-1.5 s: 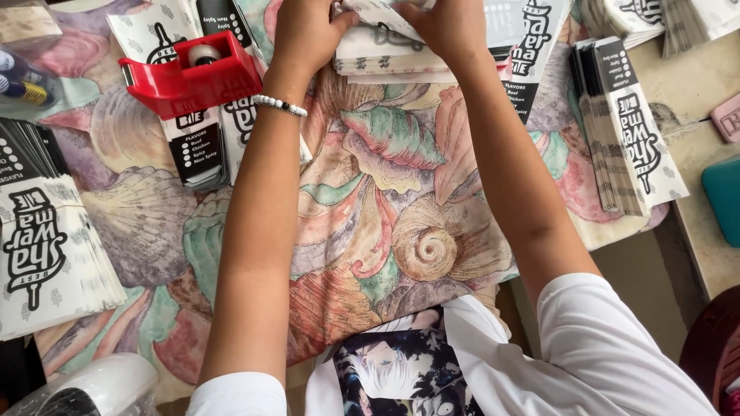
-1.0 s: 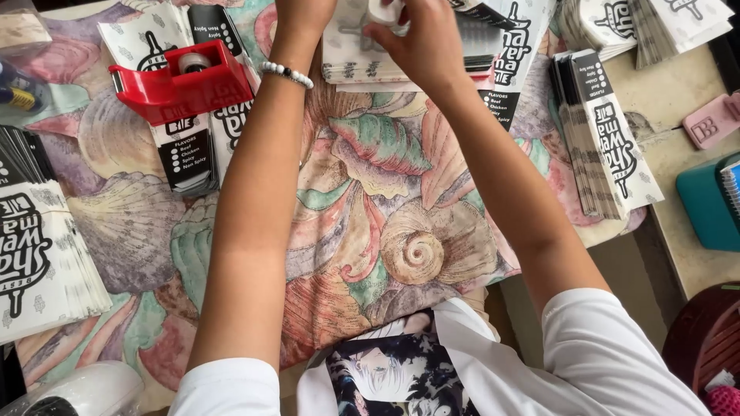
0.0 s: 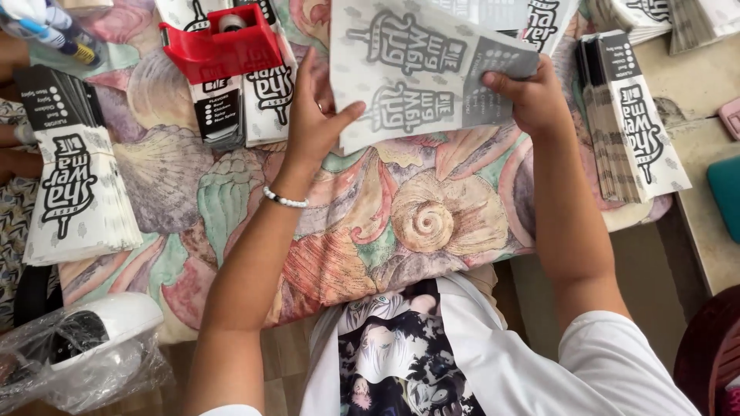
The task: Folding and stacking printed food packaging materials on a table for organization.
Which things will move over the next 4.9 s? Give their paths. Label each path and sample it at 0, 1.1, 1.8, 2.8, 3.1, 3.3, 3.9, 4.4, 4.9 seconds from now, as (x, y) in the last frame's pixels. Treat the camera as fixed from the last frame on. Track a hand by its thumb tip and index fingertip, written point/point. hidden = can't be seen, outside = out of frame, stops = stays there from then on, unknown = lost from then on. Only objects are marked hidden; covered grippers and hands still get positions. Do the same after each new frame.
printed shawarma paper wrapper: (422, 75) (439, 70) (435, 72) (438, 93) (433, 92) (430, 94) (429, 89) (412, 90) (424, 133)
left hand: (362, 107)/(309, 51) (356, 85)/(347, 69) (370, 96)/(373, 87) (374, 109)/(375, 94) (372, 108)/(366, 91) (374, 109)/(370, 91) (371, 106)/(372, 92) (369, 108)/(374, 99) (371, 166)/(383, 140)
right hand: (483, 79)/(487, 75) (509, 67)/(515, 58) (516, 68)/(541, 62) (491, 108)/(503, 80) (488, 112)/(493, 94) (478, 114)/(483, 95) (479, 111)/(483, 98) (458, 38)/(464, 42) (458, 56)/(465, 63)

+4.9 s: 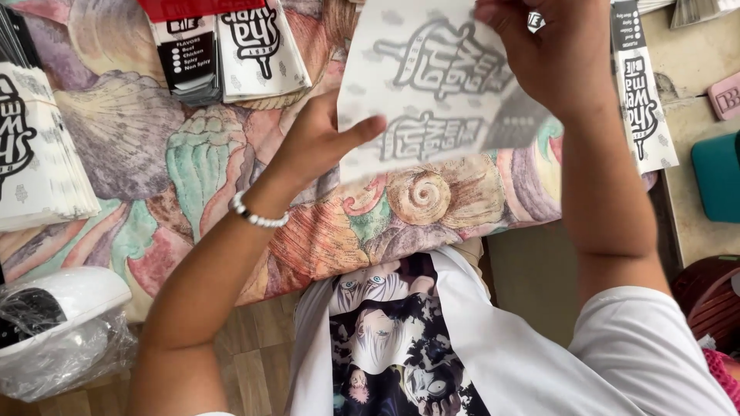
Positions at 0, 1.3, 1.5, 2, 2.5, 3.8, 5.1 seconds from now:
printed shawarma paper wrapper: (439, 92) (420, 179) (421, 179) (420, 180) (418, 184) (431, 184) (431, 184)
left hand: (383, 127)/(389, 99) (366, 105)/(372, 101) (365, 111)/(370, 105) (367, 107)/(367, 113) (363, 120)/(367, 111) (371, 141)/(388, 111) (378, 140)/(417, 118)
right hand: (484, 2)/(491, 11) (422, 120)/(407, 115) (420, 122)/(398, 109) (419, 121)/(411, 121) (414, 125)/(384, 114) (500, 127)/(462, 122) (488, 137)/(438, 123)

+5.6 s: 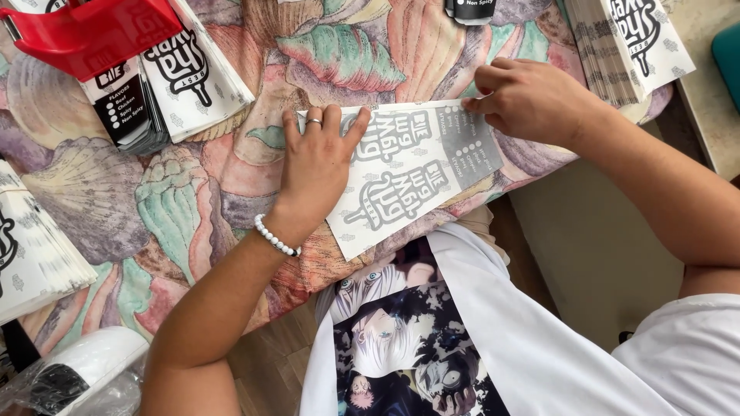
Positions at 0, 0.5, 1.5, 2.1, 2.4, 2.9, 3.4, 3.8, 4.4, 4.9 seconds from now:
printed shawarma paper wrapper: (405, 171) (402, 172) (396, 172) (397, 169) (407, 171) (463, 94) (430, 76) (435, 104) (401, 115) (393, 99)
left hand: (332, 145)/(364, 110) (348, 143)/(365, 114) (340, 129)/(356, 113) (385, 125)/(378, 108) (405, 144)/(395, 93) (380, 122)/(378, 109) (350, 118)/(354, 107) (328, 146)/(309, 90) (316, 119)/(313, 99) (306, 113)/(304, 107)
right hand: (484, 116)/(465, 107) (454, 97)/(429, 86) (385, 132)/(380, 122) (482, 119)/(477, 119) (504, 107)/(490, 87) (478, 167)/(471, 132) (460, 97)/(471, 109) (468, 45)/(493, 39) (402, 46)/(410, 52) (381, 180)/(379, 174)

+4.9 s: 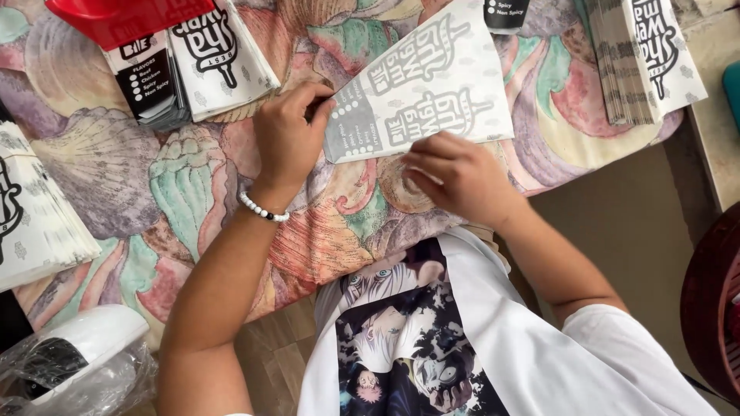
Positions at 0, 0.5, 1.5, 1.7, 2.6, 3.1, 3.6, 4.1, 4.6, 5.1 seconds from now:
printed shawarma paper wrapper: (425, 92) (431, 102) (424, 123) (435, 124) (427, 129) (416, 120) (419, 119) (420, 119) stops
left hand: (334, 100)/(334, 93) (343, 142)/(352, 137) (366, 179)/(358, 171) (370, 185)/(362, 175) (365, 172)/(365, 176) (354, 166)/(362, 168) (354, 164)/(363, 167) (357, 159)/(363, 159) stops
right hand: (405, 173)/(404, 166) (399, 174)/(396, 161) (392, 158)/(393, 157) (399, 162)/(404, 165) (399, 164)/(397, 166) (404, 155)/(400, 156) (417, 151)/(412, 151) (443, 144)/(438, 145) (475, 137)/(468, 136) (475, 142)/(471, 136)

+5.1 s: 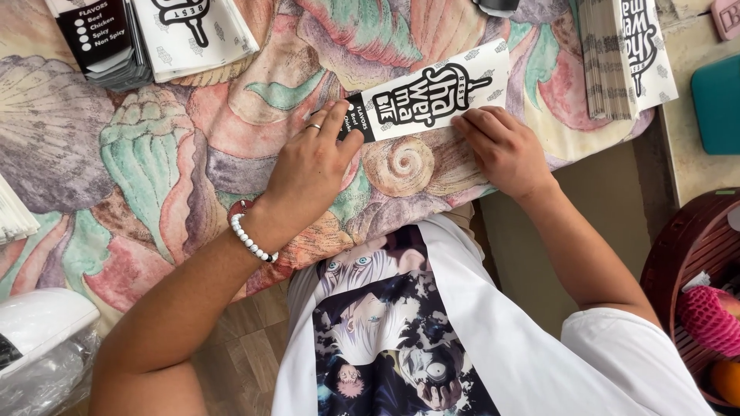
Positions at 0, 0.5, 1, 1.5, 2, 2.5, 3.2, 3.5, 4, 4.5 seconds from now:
left hand: (338, 141)/(351, 141) (335, 141)/(348, 138) (342, 144)/(352, 134) (339, 152)/(348, 136) (333, 150)/(369, 132) (344, 142)/(363, 137) (338, 144)/(352, 136) (323, 149)/(352, 137) (332, 162)/(384, 130) (339, 142)/(346, 134)
right hand: (462, 129)/(458, 124) (466, 122)/(457, 121) (379, 112)/(360, 102) (485, 54)/(462, 56) (440, 132)/(424, 124) (478, 119)/(468, 120) (436, 125)/(412, 105) (452, 83)/(417, 65) (437, 139)/(421, 122) (492, 129)/(484, 125)

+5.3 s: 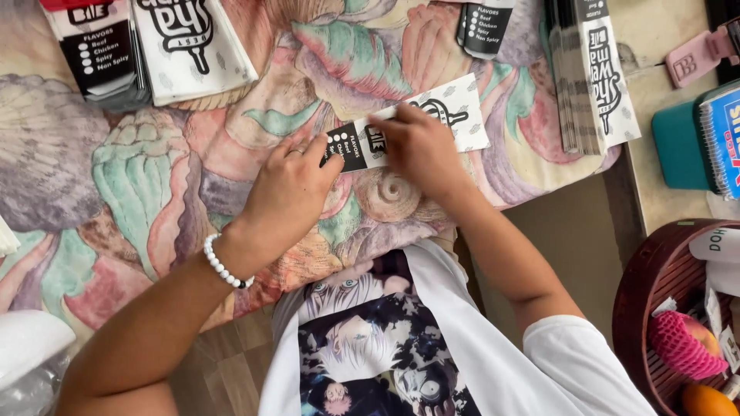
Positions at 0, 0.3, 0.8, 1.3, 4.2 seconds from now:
printed shawarma paper wrapper: (400, 131) (395, 126) (413, 167) (435, 125) hidden
left hand: (328, 167)/(330, 167) (341, 127)/(341, 118) (382, 134)/(370, 130) (378, 109)/(373, 107) outside
right hand: (388, 133)/(366, 124) (452, 109)/(432, 91) (386, 141)/(398, 138) (491, 130)/(513, 89) outside

